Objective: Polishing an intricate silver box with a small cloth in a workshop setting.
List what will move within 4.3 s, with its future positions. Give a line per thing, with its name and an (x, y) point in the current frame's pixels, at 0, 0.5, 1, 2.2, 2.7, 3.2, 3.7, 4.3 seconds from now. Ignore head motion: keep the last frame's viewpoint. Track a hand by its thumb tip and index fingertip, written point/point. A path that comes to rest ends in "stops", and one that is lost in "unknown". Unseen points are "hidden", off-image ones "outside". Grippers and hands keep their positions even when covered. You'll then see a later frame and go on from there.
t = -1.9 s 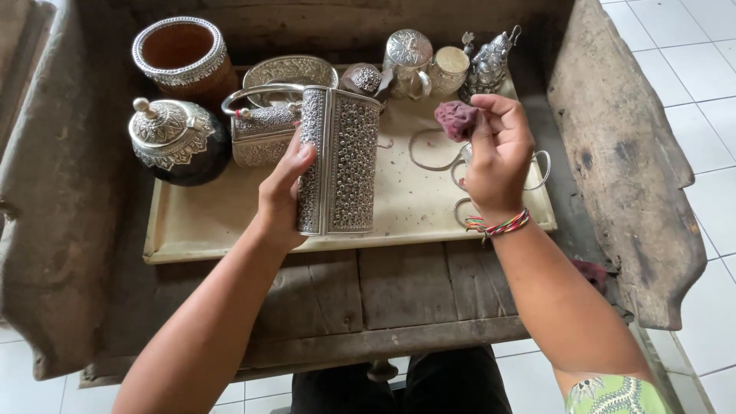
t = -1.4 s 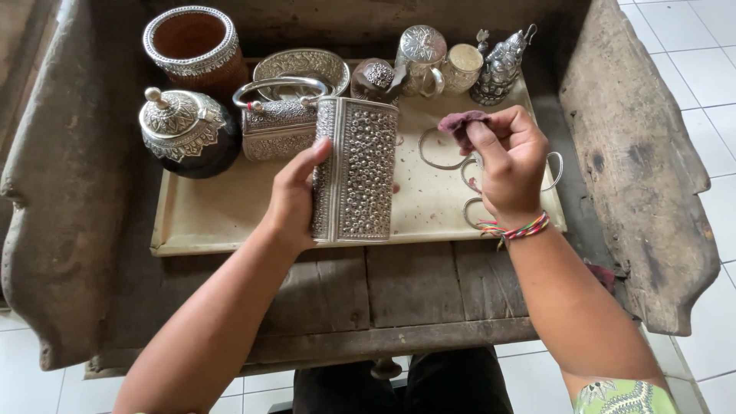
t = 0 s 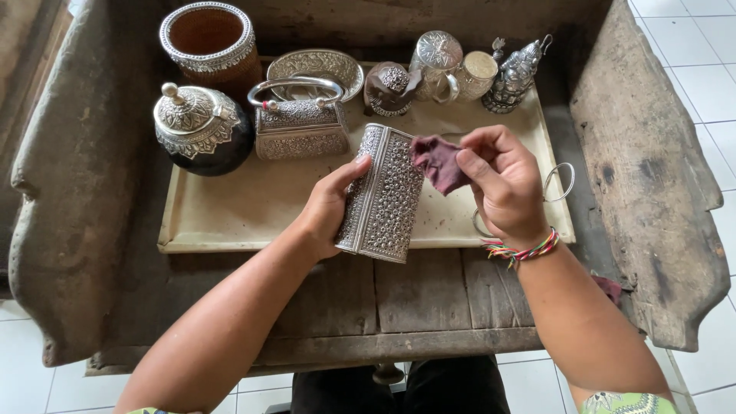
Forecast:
small maroon polishing cloth: (440, 161) (447, 162) (406, 168) (359, 199) (393, 141) (379, 202) (371, 181) (359, 205)
left hand: (371, 159)/(388, 163) (374, 158)/(390, 170) (373, 151)/(389, 180) (353, 141)/(379, 175) (361, 145)/(380, 173) (363, 143)/(389, 178) (358, 149)/(380, 173) (355, 141)/(384, 168)
right hand: (467, 152)/(469, 142) (454, 165)/(457, 137) (400, 199)/(402, 194) (396, 290)/(372, 216) (407, 232)/(394, 164) (403, 252)/(393, 206) (397, 227)/(379, 180) (390, 274)/(365, 204)

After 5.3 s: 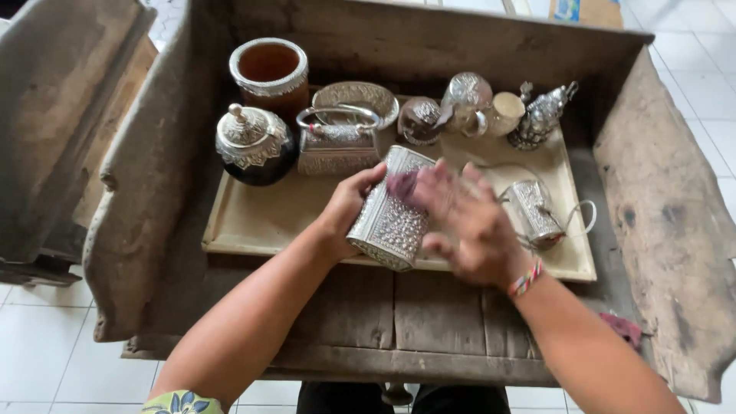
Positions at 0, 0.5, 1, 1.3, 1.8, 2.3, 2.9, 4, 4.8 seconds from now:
ornate embossed silver box: (394, 208) (397, 218) (398, 207) (400, 204) (399, 209) (402, 210) (416, 206) (440, 214) (434, 208)
small maroon polishing cloth: (406, 187) (397, 203) (386, 209) (385, 224) (400, 220) (440, 204) (447, 196) hidden (474, 164)
left hand: (386, 165)/(404, 188) (389, 173)/(405, 193) (387, 166)/(396, 195) (389, 163)/(397, 194) (398, 163)/(408, 193) (395, 170)/(406, 199) (415, 177)/(419, 195) (444, 166)/(452, 191) (433, 166)/(440, 187)
right hand: (420, 251)/(411, 186) (420, 275)/(403, 209) (416, 272)/(396, 213) (403, 272)/(395, 222) (416, 248)/(408, 222) (461, 204)/(454, 197) (460, 202)/(461, 194) (485, 190)/(477, 188) (451, 241)/(454, 191)

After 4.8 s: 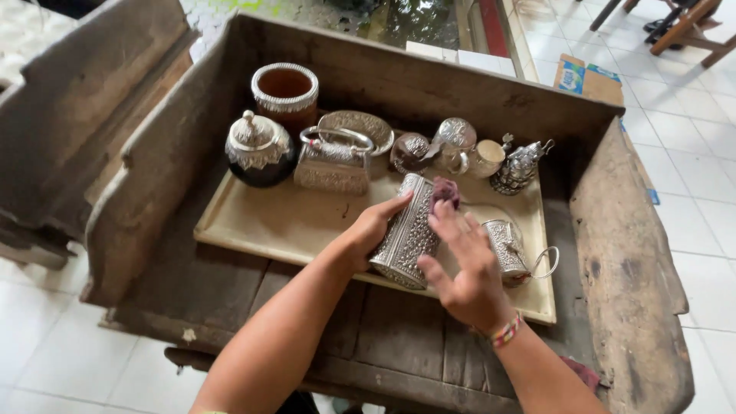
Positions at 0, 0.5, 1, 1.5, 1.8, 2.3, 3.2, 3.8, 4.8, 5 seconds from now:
small maroon polishing cloth: (445, 193) (434, 219) (439, 205) (427, 207) (438, 219) (446, 223) (434, 197) (422, 242) (428, 241) (427, 252)
right hand: (417, 260)/(426, 216) (432, 254)/(439, 227) (431, 235)/(433, 224) (417, 262)/(420, 226) (423, 260)/(434, 223) (439, 241)/(444, 231) (424, 265)/(431, 220) (432, 268)/(435, 250) (431, 256)/(435, 227) (420, 274)/(421, 242)

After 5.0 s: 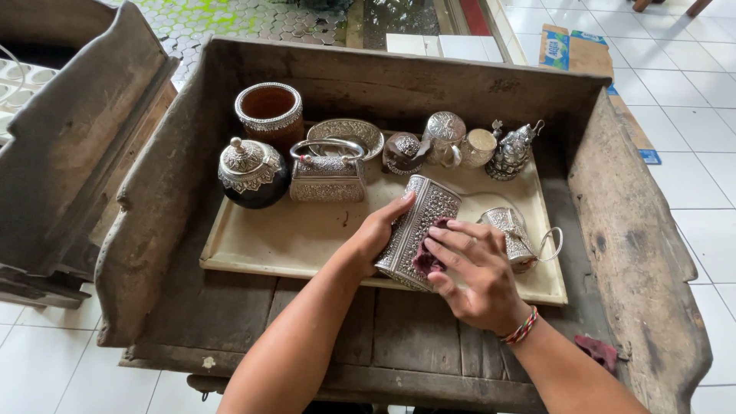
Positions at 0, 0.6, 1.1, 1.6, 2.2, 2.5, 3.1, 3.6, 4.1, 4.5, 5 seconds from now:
small maroon polishing cloth: (431, 252) (437, 227) (426, 244) (437, 222) (425, 237) (433, 207) (429, 239) (432, 232) (434, 206) (434, 236) (432, 211)
right hand: (427, 275)/(424, 242) (427, 271)/(427, 224) (420, 293)/(414, 243) (435, 263)/(430, 217) (422, 279)/(414, 233) (422, 244)/(426, 196) (424, 271)/(421, 227) (432, 266)/(432, 215) (425, 240)/(439, 191) (435, 272)/(433, 215) (427, 250)/(435, 195)

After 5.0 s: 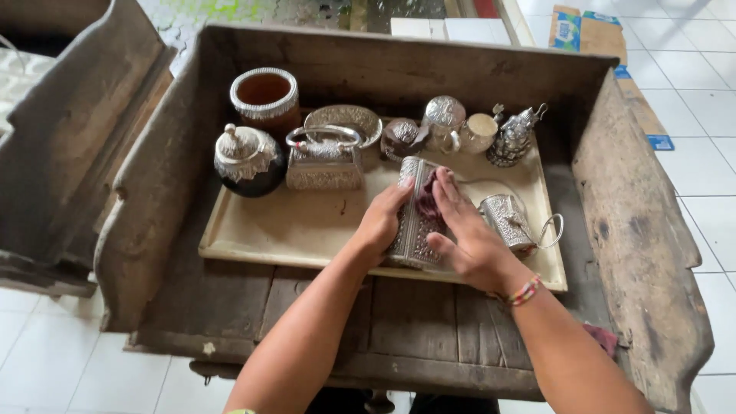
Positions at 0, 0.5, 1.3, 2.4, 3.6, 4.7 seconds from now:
small maroon polishing cloth: (429, 197) (426, 199) (427, 200) (425, 199) (430, 194) (425, 227)
left hand: (426, 179)/(433, 193) (418, 171)/(427, 178) (428, 173)/(424, 169) (418, 171)/(428, 179) (406, 173)/(417, 183) (407, 169)/(424, 193)
right hand: (423, 237)/(432, 181) (426, 239)/(430, 182) (423, 234)/(426, 184) (423, 242)/(427, 184) (420, 229)/(431, 180) (421, 269)/(417, 208)

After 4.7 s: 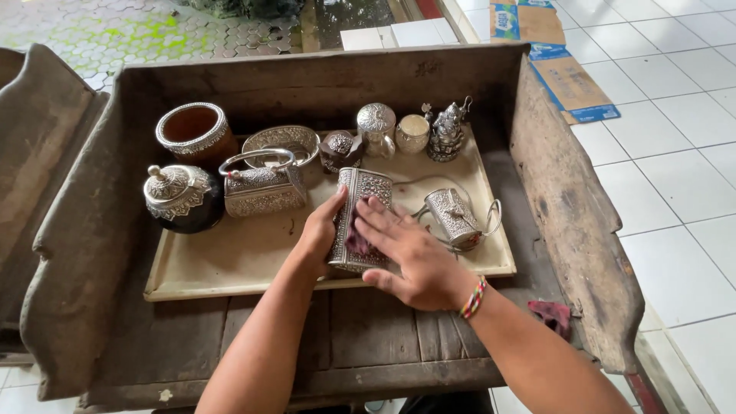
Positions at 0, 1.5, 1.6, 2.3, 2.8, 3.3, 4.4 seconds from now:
ornate embossed silver box: (361, 221) (364, 222) (363, 219) (361, 223) (361, 221) (356, 222) (352, 235)
small maroon polishing cloth: (361, 236) (371, 206) (363, 227) (357, 230) (357, 205) (358, 239) (358, 207)
left hand: (338, 181)/(362, 202) (353, 183)/(364, 181) (352, 180)/(365, 178) (343, 187)/(358, 192) (346, 188)/(359, 196) (337, 180)/(361, 204) (345, 195)/(361, 216)
right hand: (362, 278)/(353, 218) (369, 234)/(370, 192) (362, 258)/(357, 216) (360, 264)/(348, 212) (364, 230)/(355, 187) (361, 278)/(344, 233) (361, 243)/(358, 209)

